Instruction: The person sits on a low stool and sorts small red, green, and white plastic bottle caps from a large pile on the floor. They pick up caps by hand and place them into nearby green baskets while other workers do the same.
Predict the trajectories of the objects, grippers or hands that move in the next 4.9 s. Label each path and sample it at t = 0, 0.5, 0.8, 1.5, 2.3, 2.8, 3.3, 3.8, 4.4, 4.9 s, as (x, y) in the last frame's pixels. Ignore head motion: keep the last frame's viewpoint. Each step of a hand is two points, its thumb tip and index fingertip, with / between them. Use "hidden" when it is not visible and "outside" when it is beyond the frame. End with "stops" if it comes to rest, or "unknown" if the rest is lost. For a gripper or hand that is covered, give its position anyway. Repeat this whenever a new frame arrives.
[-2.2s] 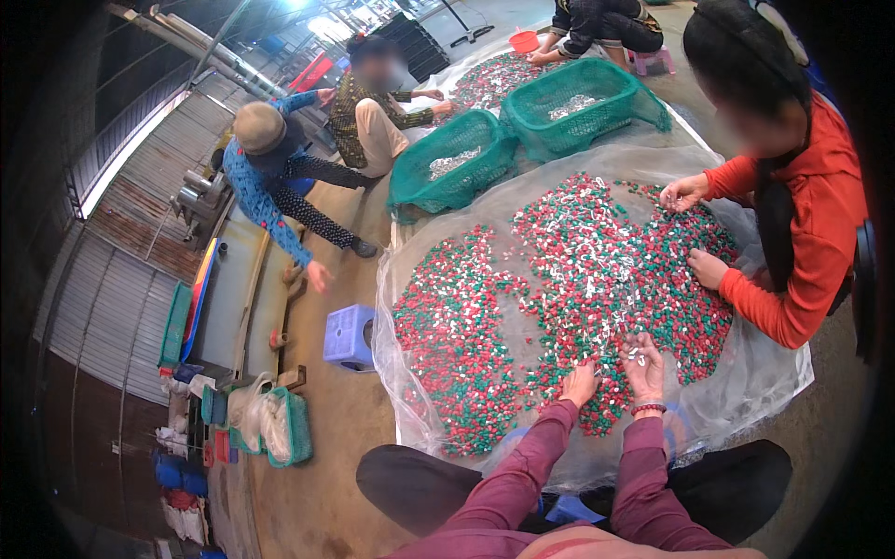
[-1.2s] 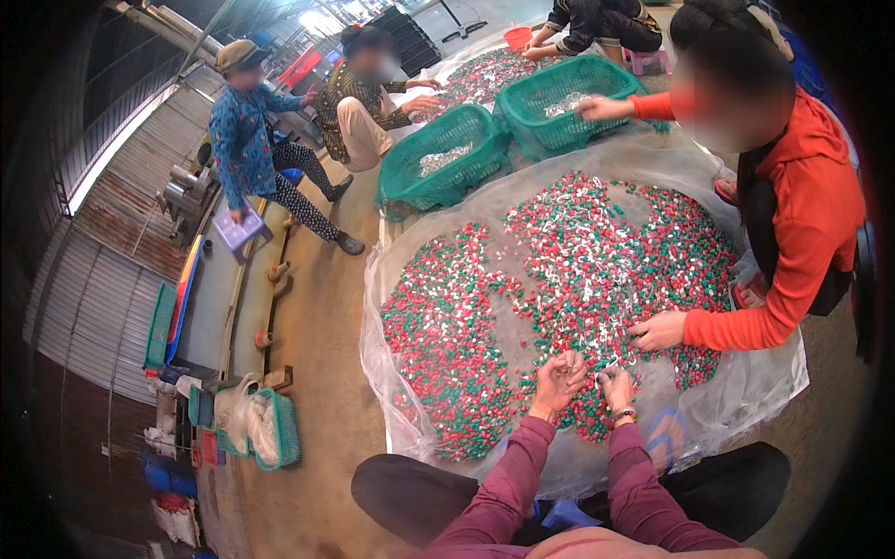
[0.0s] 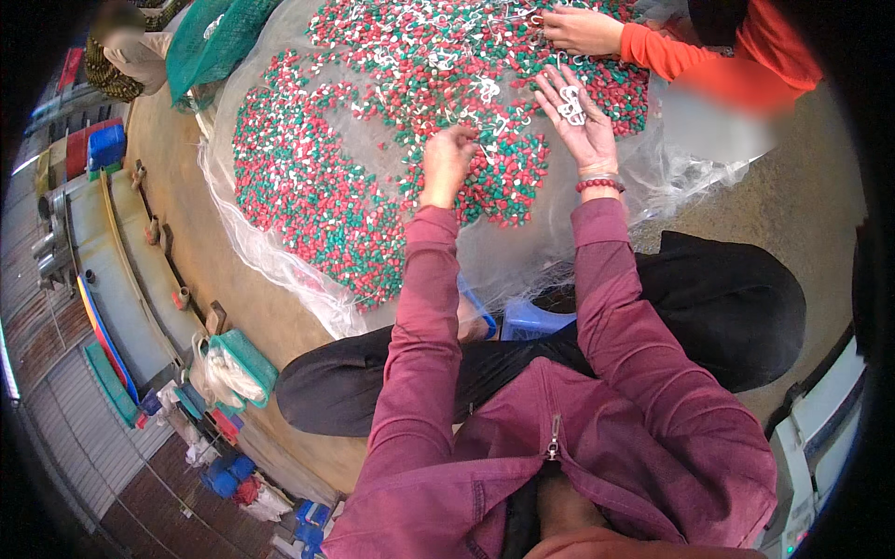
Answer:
bunch of silvery-white hooks: (571, 106) (546, 128) (534, 125) (514, 127) (539, 116) (551, 124) (519, 137) (565, 121) (549, 131) (495, 119)
left hand: (474, 146)/(469, 134) (442, 142)/(446, 146) (449, 113)/(459, 113) (407, 136)/(404, 137) (453, 139)/(445, 143) (468, 134)/(465, 138) (464, 120)/(458, 128) (449, 117)/(434, 108) (451, 141)/(446, 136) (373, 140)/(380, 135)
right hand: (583, 87)/(561, 67) (541, 100)/(529, 102) (534, 111)/(524, 107) (503, 132)/(506, 123) (544, 98)/(541, 97) (555, 93)/(539, 95) (530, 106)/(499, 106) (564, 97)/(548, 91) (534, 100)/(522, 103) (488, 123)/(489, 103)

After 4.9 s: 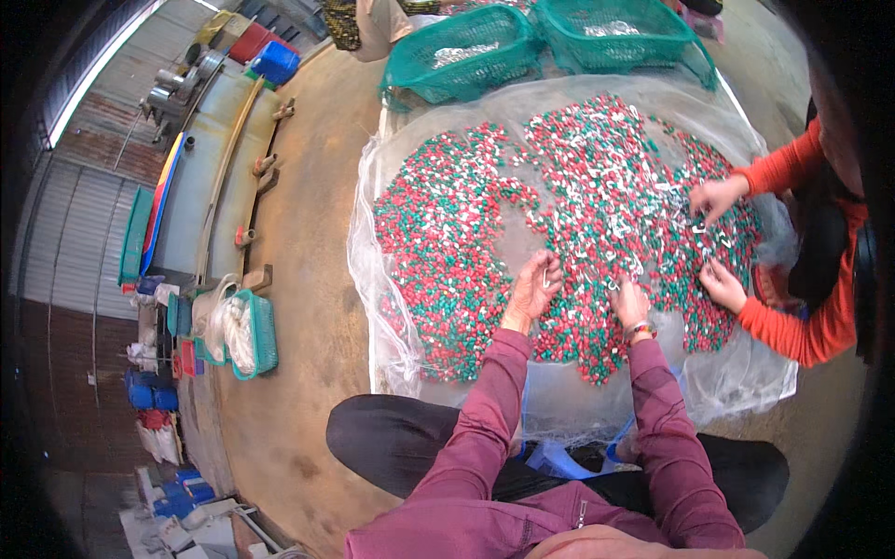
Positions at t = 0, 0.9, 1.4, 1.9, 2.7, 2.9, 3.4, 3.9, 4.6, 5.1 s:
bunch of silvery-white hooks: (620, 291) (629, 266) hidden hidden (641, 247) (639, 268) (620, 283) (607, 282) (636, 283) (626, 278)
left hand: (544, 254)/(550, 254) (496, 145)/(486, 159) unknown
right hand: (613, 292)/(622, 276) (618, 264)/(620, 261) (592, 229)/(605, 230) unknown

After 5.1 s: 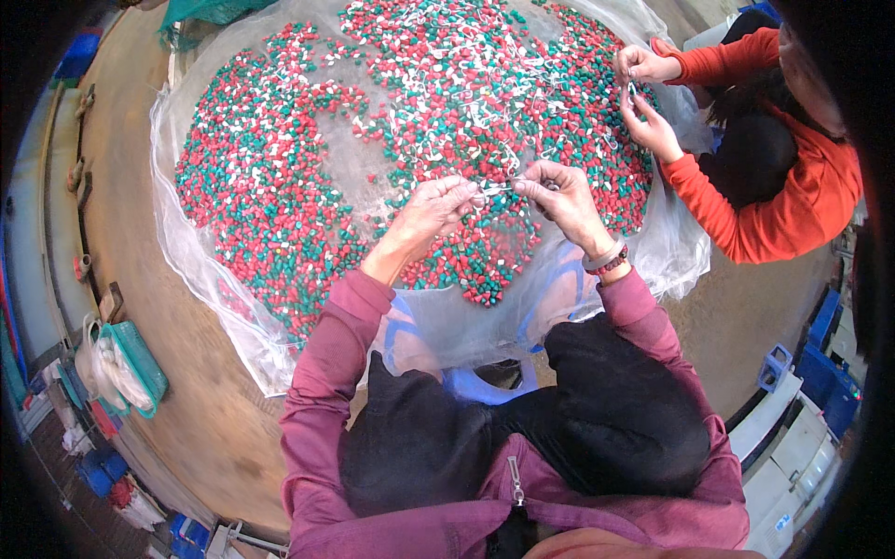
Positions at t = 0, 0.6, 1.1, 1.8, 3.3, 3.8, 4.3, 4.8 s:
bunch of silvery-white hooks: (509, 187) (509, 191) (523, 207) (512, 242) (558, 209) (586, 208) (592, 218) (593, 207)
left hand: (473, 184)/(477, 198) (484, 191)/(487, 206) (483, 189)/(482, 208) (490, 215)/(473, 213) (465, 170)/(469, 177) (459, 184)/(449, 177) (468, 177)/(473, 182) (466, 192)/(466, 189)
right hand: (517, 181)/(518, 184) (512, 192)/(515, 186) (538, 184)/(527, 188) (501, 215)/(490, 217) (571, 187)/(556, 186) (586, 202)/(586, 165) (605, 200)/(593, 172) (606, 195)/(587, 167)

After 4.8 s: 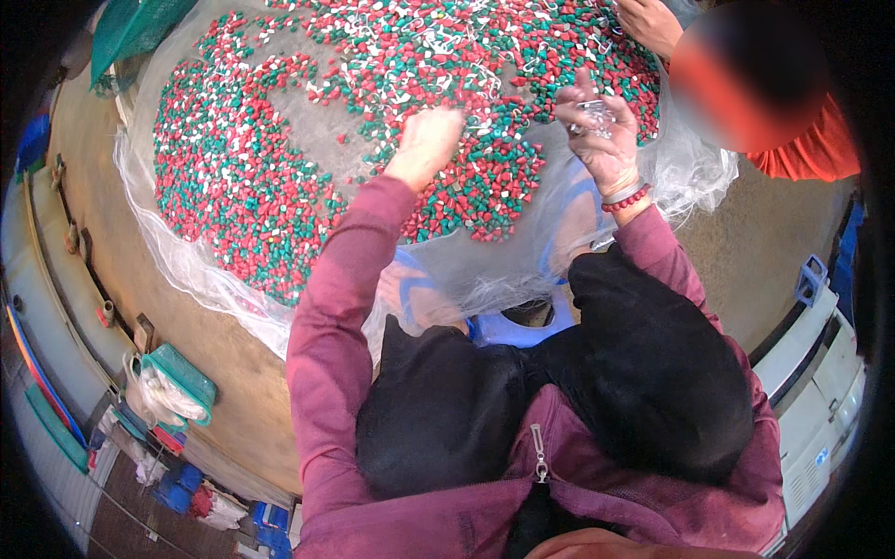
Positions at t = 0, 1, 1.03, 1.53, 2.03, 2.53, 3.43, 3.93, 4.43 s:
bunch of silvery-white hooks: (594, 119) (540, 122) (546, 118) (533, 116) (518, 114) (503, 112) (510, 115) (561, 132) (514, 155)
small bunch of silvery-white hooks: (432, 122) (463, 96) (467, 94) (430, 112) (402, 127) (348, 146) (318, 161) (353, 146) (390, 118)
left hand: (449, 127)/(449, 123) (467, 66)/(473, 82) (485, 65)/(494, 77) (476, 114)/(470, 107) (429, 130)/(428, 128) (351, 125)/(369, 120) (306, 140)/(318, 136) (363, 146)/(362, 152) (412, 124)/(413, 111)
right hand: (608, 104)/(577, 74) (527, 117)/(522, 103) (532, 114)/(526, 100) (538, 132)/(522, 107) (512, 108)/(513, 104) (482, 116)/(483, 115) (497, 117)/(494, 120) (556, 96)/(558, 120) (512, 120)/(483, 135)

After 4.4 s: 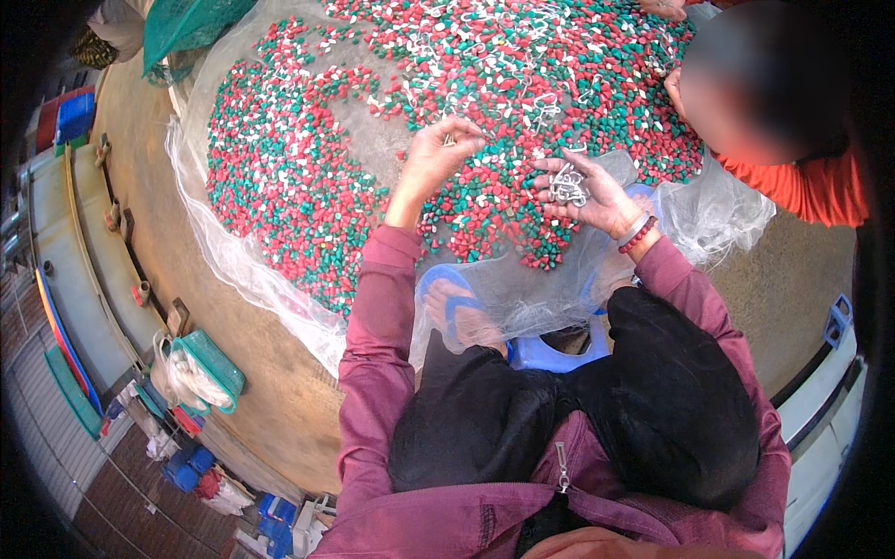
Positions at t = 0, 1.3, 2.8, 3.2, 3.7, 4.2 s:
left hand: (471, 147)/(472, 134) (448, 126)/(448, 126) (531, 184)/(558, 173) (420, 184)/(445, 166) (544, 234)/(556, 225) (447, 222)/(456, 202)
right hand: (566, 151)/(538, 164) (564, 155)/(537, 160) (585, 84)/(563, 69) (581, 154)/(573, 138) (585, 157)/(576, 140) (587, 159)/(582, 146)

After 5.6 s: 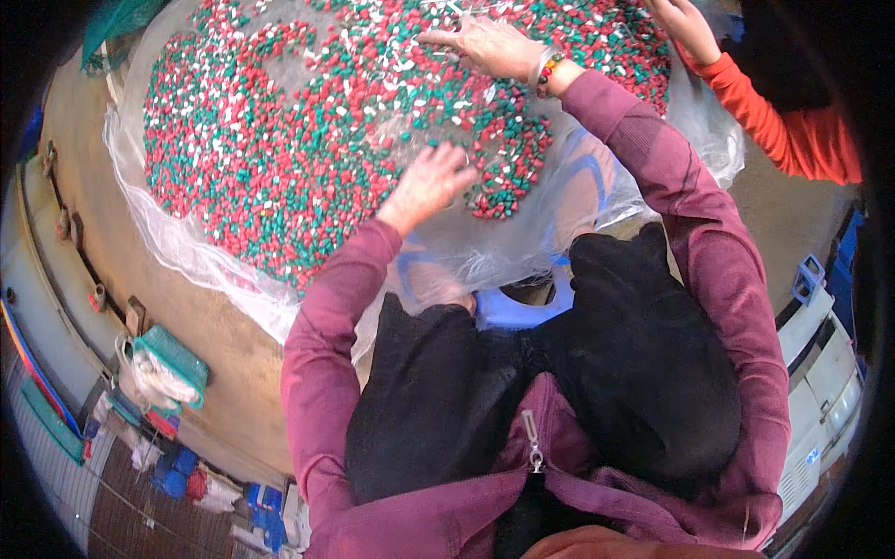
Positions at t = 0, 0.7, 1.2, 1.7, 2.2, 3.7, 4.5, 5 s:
pile of red, green and white caps: (461, 77) (475, 34) stops
few silvery-white hooks: hidden hidden hidden hidden hidden (514, 122) (484, 99) (465, 86)
silvery-white hook: hidden hidden hidden hidden hidden (382, 85) (364, 93) (393, 89)
left hand: (454, 183)/(468, 172) (416, 133)/(406, 129) (412, 136)/(409, 130) (363, 71)/(360, 72) (403, 90)/(402, 103) (381, 87)/(382, 103) (349, 94)/(373, 83) (402, 93)/(391, 83)
right hand: (456, 52)/(426, 31) (508, 115)/(502, 93) (454, 76)/(456, 40) (477, 111)/(478, 101) (492, 103)/(496, 79) (508, 105)/(517, 120) (436, 65)/(431, 50) (461, 84)/(469, 96)

